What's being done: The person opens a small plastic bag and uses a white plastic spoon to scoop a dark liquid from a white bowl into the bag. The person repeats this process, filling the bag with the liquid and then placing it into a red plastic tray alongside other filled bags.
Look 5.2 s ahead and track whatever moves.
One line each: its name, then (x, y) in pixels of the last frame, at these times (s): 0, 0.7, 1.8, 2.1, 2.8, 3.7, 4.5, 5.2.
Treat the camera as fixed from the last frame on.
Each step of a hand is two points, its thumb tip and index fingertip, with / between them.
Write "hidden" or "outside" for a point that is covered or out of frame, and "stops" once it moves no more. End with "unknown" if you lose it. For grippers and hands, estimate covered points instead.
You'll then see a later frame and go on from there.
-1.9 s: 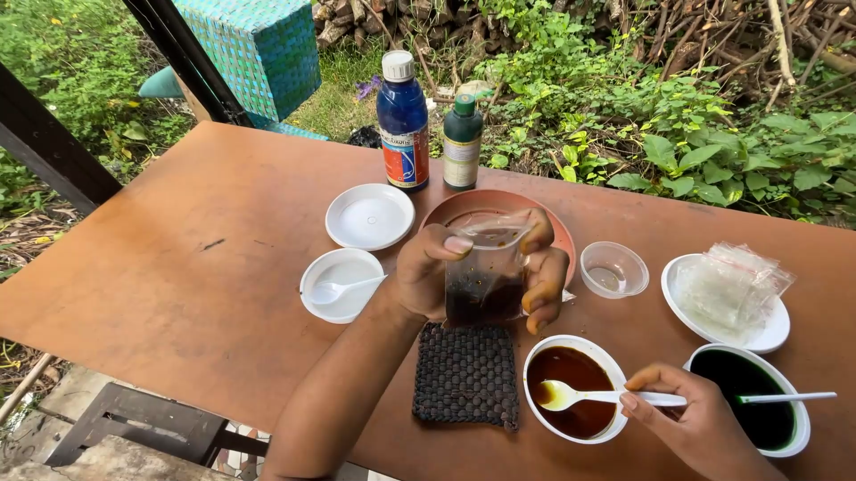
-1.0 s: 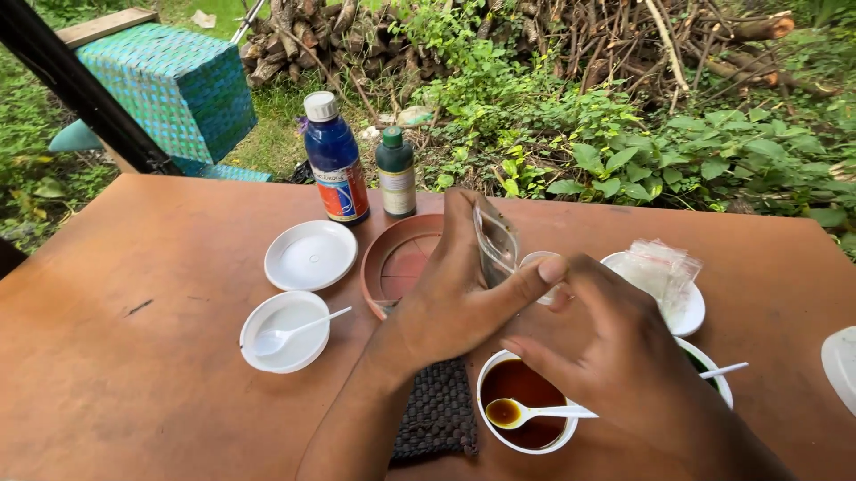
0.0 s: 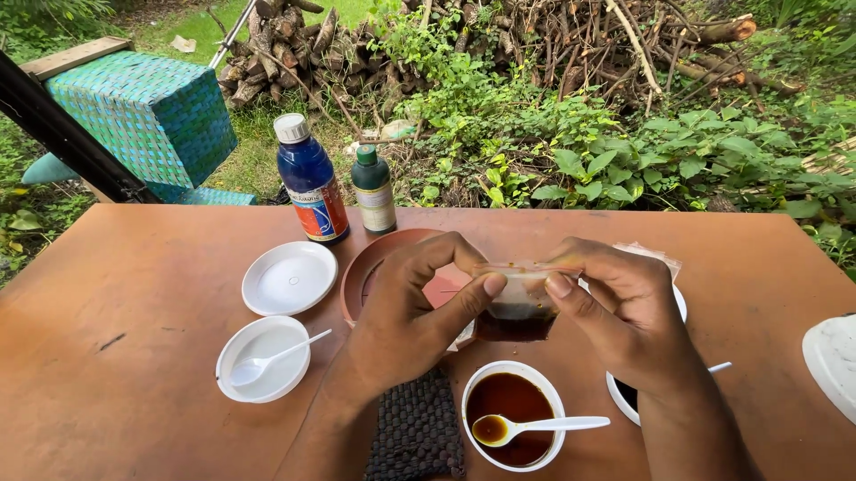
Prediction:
small zip bag of dark liquid: (516, 302) (505, 324) (494, 331) (508, 322) (496, 326) (471, 330) (376, 282) (361, 299)
left hand: (499, 277)/(486, 291) (511, 302)/(498, 306) (493, 310)/(488, 315) (484, 306)/(476, 307) (470, 306)/(462, 316) (470, 311)/(466, 314) (384, 255)/(372, 272) (348, 289)/(345, 290)
right hand: (551, 278)/(526, 286) (528, 301)/(513, 311) (523, 311)/(517, 310) (534, 298)/(533, 302) (524, 299)/(527, 307) (497, 318)/(496, 310) (550, 290)/(548, 278) (550, 287)/(551, 279)

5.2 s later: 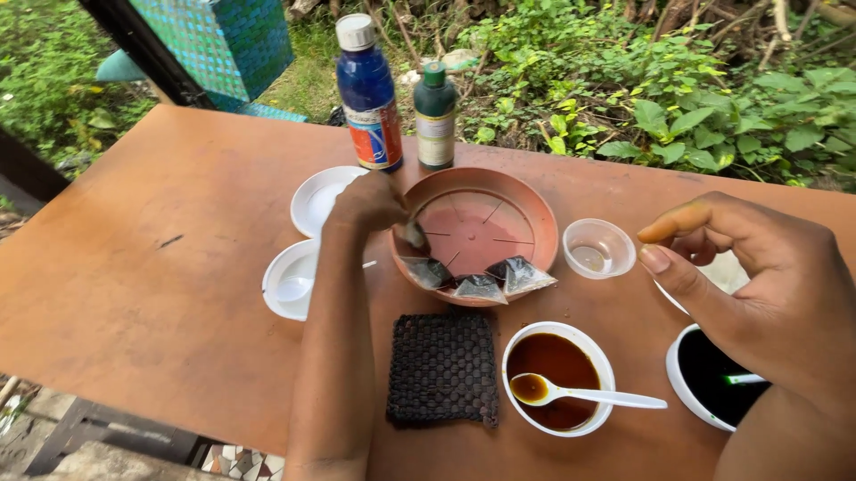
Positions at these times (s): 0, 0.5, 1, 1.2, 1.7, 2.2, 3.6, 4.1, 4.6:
small clear zip bag: hidden hidden hidden hidden hidden (697, 264) (714, 249) (612, 295) (616, 298)
left hand: (398, 221)/(395, 222) (401, 217)/(390, 236) (379, 191)/(366, 161) (373, 205)/(360, 164) (360, 229)/(351, 180) (351, 225)/(336, 177) (408, 257)/(391, 184) (650, 355)/(607, 220) (646, 336)/(628, 244)
right hand: (648, 251)/(649, 242) (736, 241)/(758, 263) (741, 241)/(743, 229) (736, 259)/(728, 234) (718, 253)/(723, 240) (719, 252)/(728, 252) (747, 234)/(745, 245) (636, 318)/(643, 328) (656, 323)/(622, 297)

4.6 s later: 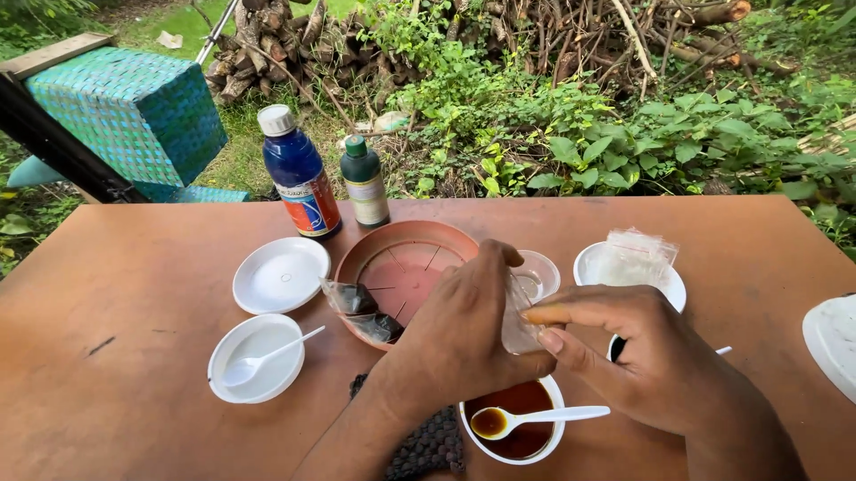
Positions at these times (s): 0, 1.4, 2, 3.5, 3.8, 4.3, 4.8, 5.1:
small clear zip bag: (519, 321) (523, 346) (530, 363) (530, 369) (533, 369) (535, 356) (544, 356) (539, 363)
left hand: (549, 349)/(519, 273) (568, 393)/(520, 344) (568, 400)/(533, 354) (553, 415)/(525, 373) (552, 412)/(531, 371) (554, 406)/(531, 345) (547, 392)/(539, 352) (548, 383)/(535, 349)
right hand: (550, 336)/(526, 318) (549, 380)/(528, 354) (553, 403)/(593, 406) (536, 426)/(565, 422) (535, 441)/(566, 425) (538, 443)/(532, 409) (537, 451)/(525, 399) (530, 445)/(538, 404)

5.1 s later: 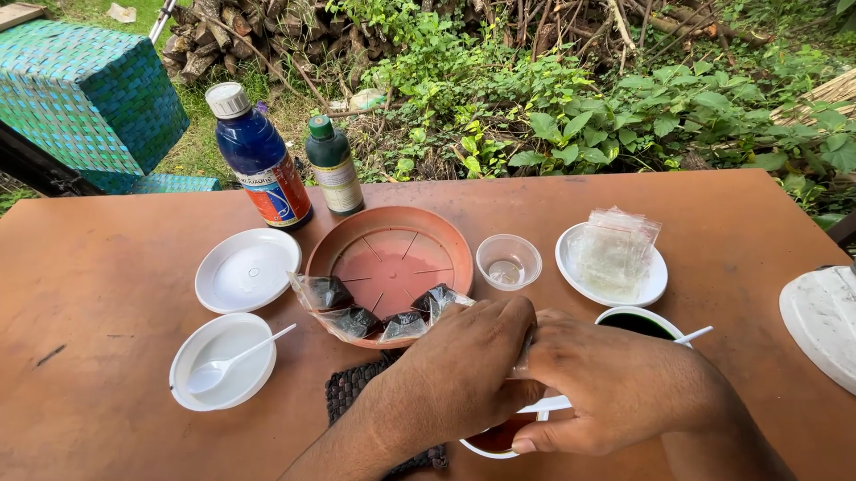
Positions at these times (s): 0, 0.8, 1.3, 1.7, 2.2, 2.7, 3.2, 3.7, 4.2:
small clear zip bag: (522, 361) (528, 332) (537, 338) (540, 334) (544, 337) (539, 363) (536, 391) (547, 394) (564, 367)
left hand: (531, 382)/(517, 346) (507, 337)/(471, 273) (480, 300)/(462, 329) (470, 317)/(453, 336) (568, 413)/(493, 241) (467, 309)/(491, 293) (467, 330)/(489, 302) (457, 331)/(482, 320) (476, 335)/(478, 323)
right hand: (512, 451)/(521, 405) (545, 454)/(478, 331) (565, 463)/(496, 318) (562, 458)/(490, 331) (550, 454)/(484, 393) (541, 454)/(522, 342) (565, 418)/(552, 289) (551, 437)/(501, 354) (601, 463)/(561, 378)

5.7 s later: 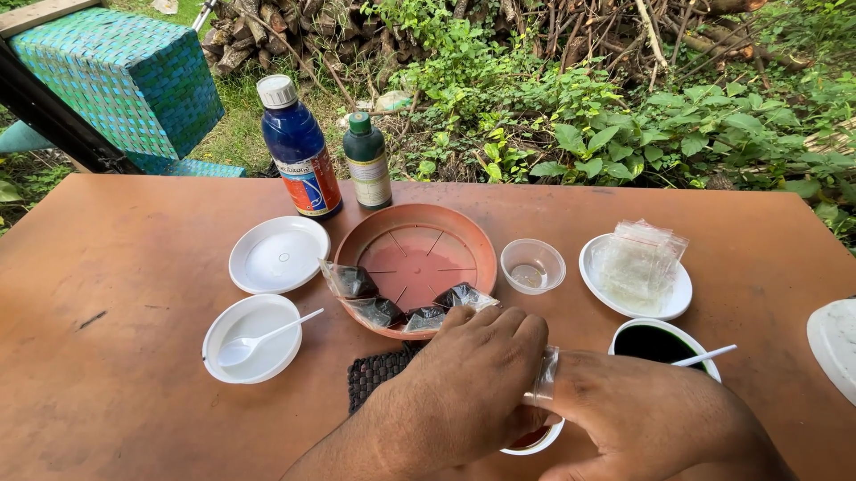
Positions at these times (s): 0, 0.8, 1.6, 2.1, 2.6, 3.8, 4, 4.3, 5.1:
small clear zip bag: (543, 378) (495, 331) (452, 399) (466, 387) (469, 395) (472, 405) stops
stained white plastic spoon: (529, 406) (529, 406) (529, 401) (529, 388) (527, 370) (530, 358) stops
white bowl of brown liquid: (528, 425) (528, 425) (528, 425) (528, 425) (528, 425) (511, 388) stops
left hand: (546, 413)/(525, 362) (536, 376)/(486, 320) (485, 442)/(462, 388) (504, 424)/(464, 375) (508, 463)/(471, 361) (508, 450)/(467, 375) stops
right hand: (521, 475)/(498, 405) (557, 390)/(565, 372) (572, 426)/(575, 419) (578, 406)/(572, 402) (570, 394)/(578, 385) (607, 372)/(591, 380) stops

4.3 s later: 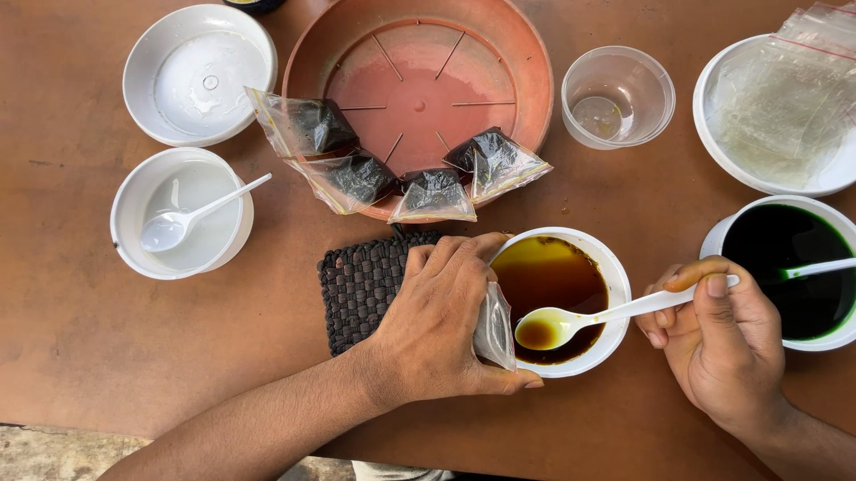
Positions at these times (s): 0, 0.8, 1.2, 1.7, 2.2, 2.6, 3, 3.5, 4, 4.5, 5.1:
small clear zip bag: (495, 327) (495, 328) (493, 326) (491, 323) (477, 315) (480, 309) (475, 313) (473, 317) (472, 322) (481, 312) (490, 316)
stained white plastic spoon: (619, 311) (618, 319) (620, 320) (618, 322) (618, 325) (642, 332) (609, 328) (554, 419) outside (628, 320) (620, 296)
left hand: (538, 386)/(497, 268) (537, 389)/(492, 274) (540, 388)/(500, 262) (536, 376)/(490, 276) (525, 361)/(485, 285) (524, 356)/(475, 287) (525, 362)/(475, 291) (523, 365)/(474, 291) (524, 371)/(472, 296) (536, 385)/(477, 273) (534, 386)/(498, 254)
right hand: (709, 278)/(674, 292) (701, 280)/(669, 294) (701, 278)/(663, 294) (706, 271)/(669, 290) (740, 262)/(698, 278) (777, 248)/(726, 266) (761, 218)/(709, 244) (706, 256)/(658, 267) (622, 354)/(578, 317) (743, 262)/(696, 267) (710, 270)/(667, 284)

